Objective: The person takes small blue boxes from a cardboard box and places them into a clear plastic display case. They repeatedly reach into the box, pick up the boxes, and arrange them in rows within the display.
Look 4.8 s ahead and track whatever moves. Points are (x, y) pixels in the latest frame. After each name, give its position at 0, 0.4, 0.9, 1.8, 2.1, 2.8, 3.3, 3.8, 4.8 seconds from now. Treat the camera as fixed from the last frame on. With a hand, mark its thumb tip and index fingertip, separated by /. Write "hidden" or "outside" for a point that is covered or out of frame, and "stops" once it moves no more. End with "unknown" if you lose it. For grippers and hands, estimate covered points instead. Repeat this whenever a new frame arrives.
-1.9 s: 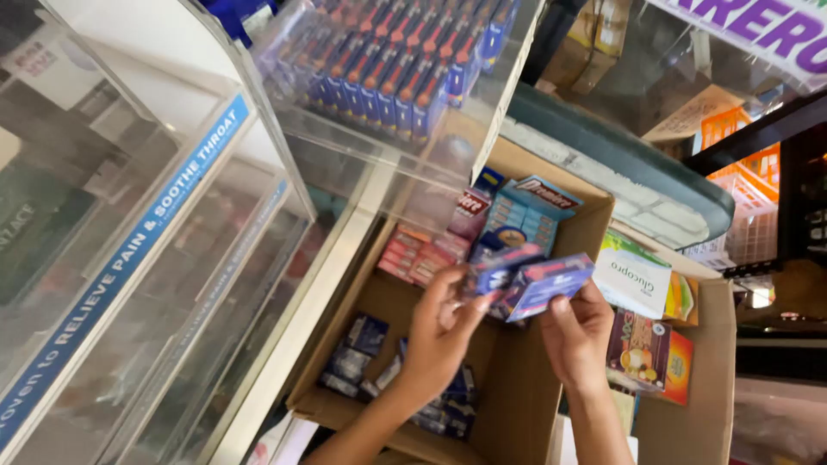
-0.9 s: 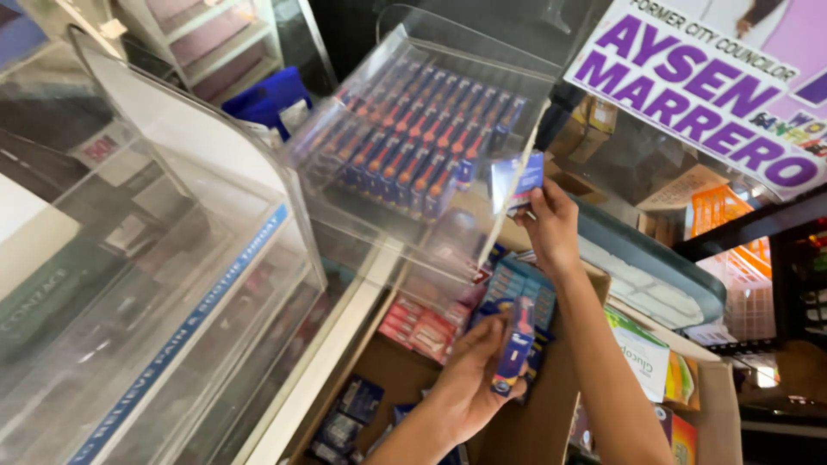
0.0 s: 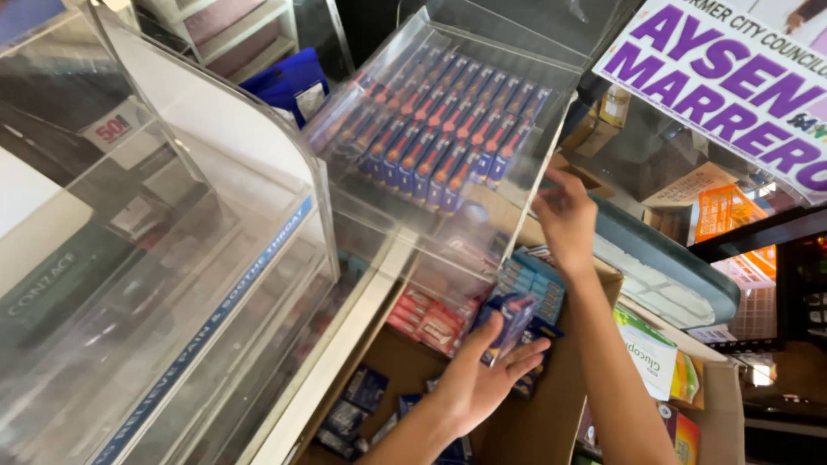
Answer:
small blue Trust box: (507, 325) (542, 267) (518, 182) (504, 158) stops
small blue Trust box: hidden hidden hidden hidden hidden hidden (409, 368) (404, 351) (463, 343)
left hand: (491, 319)/(519, 318) (530, 281)/(529, 244) (556, 274)/(518, 222) (540, 249)/(508, 203) (519, 329)/(518, 298) (395, 374)/(396, 357) (404, 381)/(393, 356) (384, 360)/(387, 336) (479, 367)/(459, 312)
right hand: (528, 200)/(541, 176) (537, 317)/(542, 251) (521, 206)/(551, 160) (491, 191)/(527, 146) (520, 245)/(524, 217) (375, 413)/(370, 405) (428, 332)/(423, 352) (345, 401)/(342, 381) (519, 358)/(542, 323)

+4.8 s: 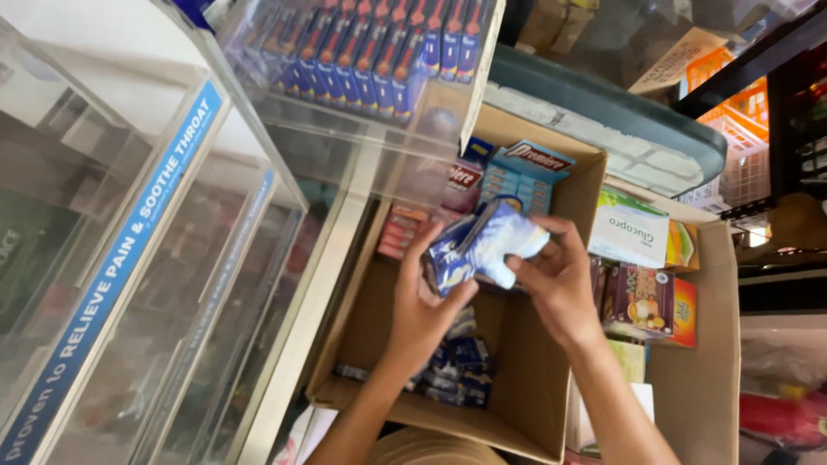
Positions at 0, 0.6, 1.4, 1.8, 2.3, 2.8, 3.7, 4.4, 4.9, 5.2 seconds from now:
small blue Trust box: (451, 256) (391, 245) (383, 244) (387, 244) (381, 253) (392, 261) stops
small blue Trust box: (507, 242) (498, 157) (442, 140) (444, 144) (384, 133) (290, 138) (291, 137) (272, 89) (254, 69) (245, 68)
left hand: (471, 278)/(442, 225) (408, 260)/(355, 230) (397, 257)/(351, 229) (382, 264)/(340, 214) (378, 275)/(336, 227) (390, 282)/(356, 239) (396, 283)/(366, 245) (390, 278)/(358, 240) (392, 283)/(362, 245) (394, 284)/(365, 245)
right hand: (512, 261)/(532, 222) (502, 167)/(521, 159) (479, 136)/(425, 130) (485, 136)/(418, 131) (417, 154)/(387, 101) (333, 165)/(298, 121) (355, 160)/(312, 139) (317, 155)/(280, 134) (284, 158)/(252, 131) (274, 148)/(249, 127)

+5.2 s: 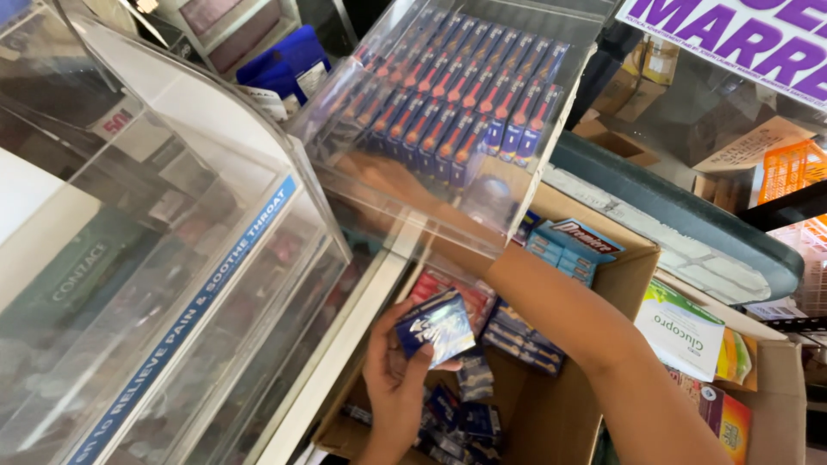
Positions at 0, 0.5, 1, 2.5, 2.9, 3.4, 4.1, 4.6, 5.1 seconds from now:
small blue Trust box: (435, 329) (432, 327) (425, 322) (455, 322) (562, 288) (532, 214) (467, 202) (416, 193) (392, 172)
left hand: (430, 347)/(408, 302) (429, 343)/(406, 300) (423, 336)/(401, 292) (451, 335)/(429, 302) (523, 320)/(507, 270) (512, 271)/(510, 230) (508, 273)/(514, 235) (503, 272)/(507, 234) (502, 272)/(508, 240)
right hand: (342, 198)/(325, 177) (325, 198)/(314, 186) (332, 191)/(317, 172) (542, 277)/(508, 256) (589, 298)/(579, 271) (559, 213)/(570, 199) (475, 245)/(463, 205) (440, 222)/(418, 171) (416, 216)/(377, 181)

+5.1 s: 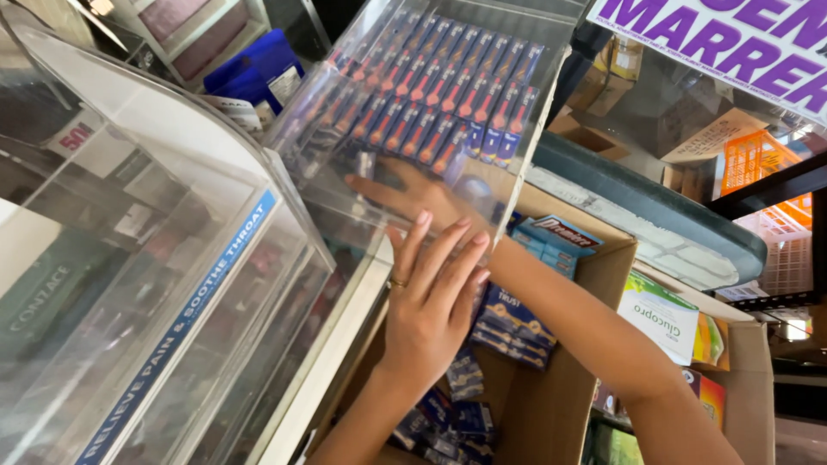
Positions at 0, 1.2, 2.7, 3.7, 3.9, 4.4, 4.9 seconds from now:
small blue Trust box: (364, 174) (323, 176) stops
small blue Trust box: hidden hidden hidden (452, 343) (449, 335) (439, 335) (421, 326)
small blue Trust box: hidden hidden hidden hidden hidden (490, 403) (521, 254)
left hand: (480, 273)/(484, 241) (482, 275)/(484, 243) (453, 367)/(449, 356) (449, 356)/(447, 332) (451, 350)/(444, 327) (440, 348)/(429, 323) (420, 344)/(397, 315)
right hand: (391, 219)/(348, 185) (399, 229)/(380, 196) (470, 400)/(466, 392) (495, 343)/(490, 333) (465, 395)/(465, 388) (484, 405)/(478, 376) (546, 250)/(545, 228)

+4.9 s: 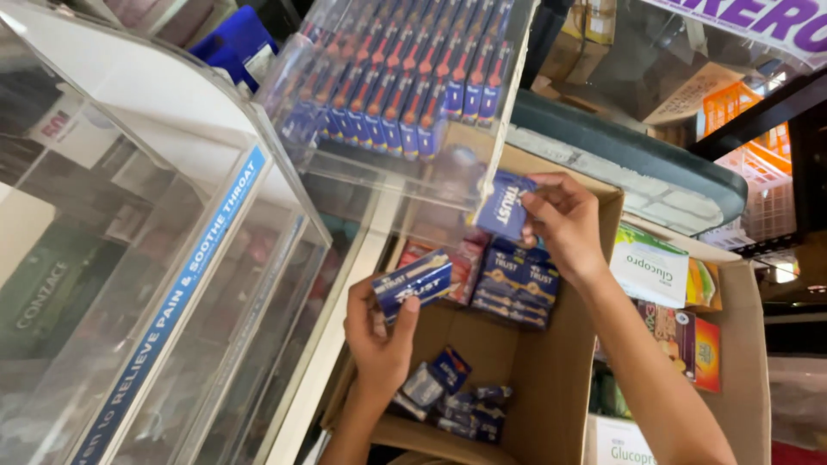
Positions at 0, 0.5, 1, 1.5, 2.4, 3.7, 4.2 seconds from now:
small blue Trust box: (412, 284) (401, 287) (405, 284) (407, 286) (382, 262) (443, 188) (364, 163)
small blue Trust box: (504, 207) (421, 187) (369, 150) (310, 133) (325, 170) stops
left hand: (412, 300)/(388, 276) (401, 300)/(376, 278) (404, 299)/(380, 279) (408, 301)/(385, 280) (385, 280)/(353, 260) (461, 274)/(442, 217) (450, 280)/(429, 219)
right hand: (527, 201)/(525, 180) (433, 181)/(423, 159) (374, 171)/(366, 135) (327, 166)/(321, 120) (373, 206)/(338, 175) (467, 215)/(471, 209) (391, 196)/(397, 185)

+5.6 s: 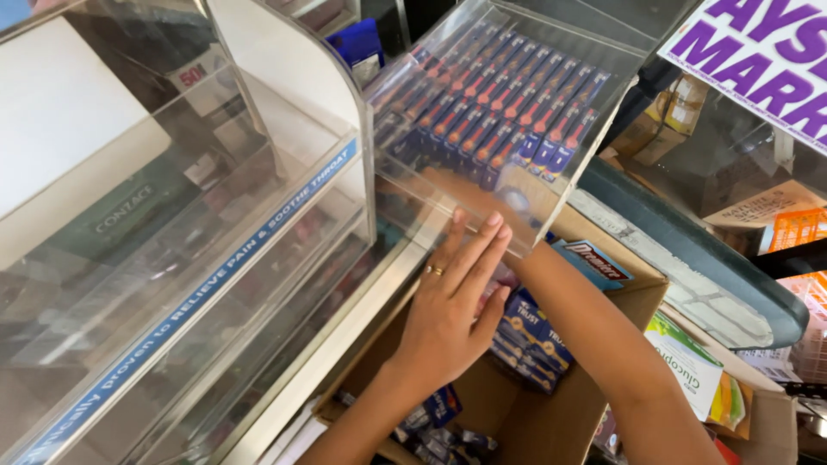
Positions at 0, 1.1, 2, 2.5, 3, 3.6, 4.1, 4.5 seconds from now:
small blue Trust box: hidden hidden (477, 318) (470, 306) (465, 310) (472, 313) (450, 299) (450, 295)
small blue Trust box: hidden hidden hidden hidden (506, 359) (499, 340) (463, 308) (463, 305)
left hand: (502, 290)/(506, 229) (477, 335)/(467, 334) (475, 327)/(470, 287) (468, 311)/(455, 285) (461, 306)/(453, 287) (480, 322)/(481, 300) (463, 309)/(453, 290) (463, 307)/(453, 288)
right hand: (420, 190)/(393, 173) (453, 412)/(450, 394) (480, 347)/(474, 320) (425, 438)/(409, 424) (522, 356)/(519, 326) (514, 336)/(511, 313) (448, 377)/(440, 359) (462, 317)/(448, 290)

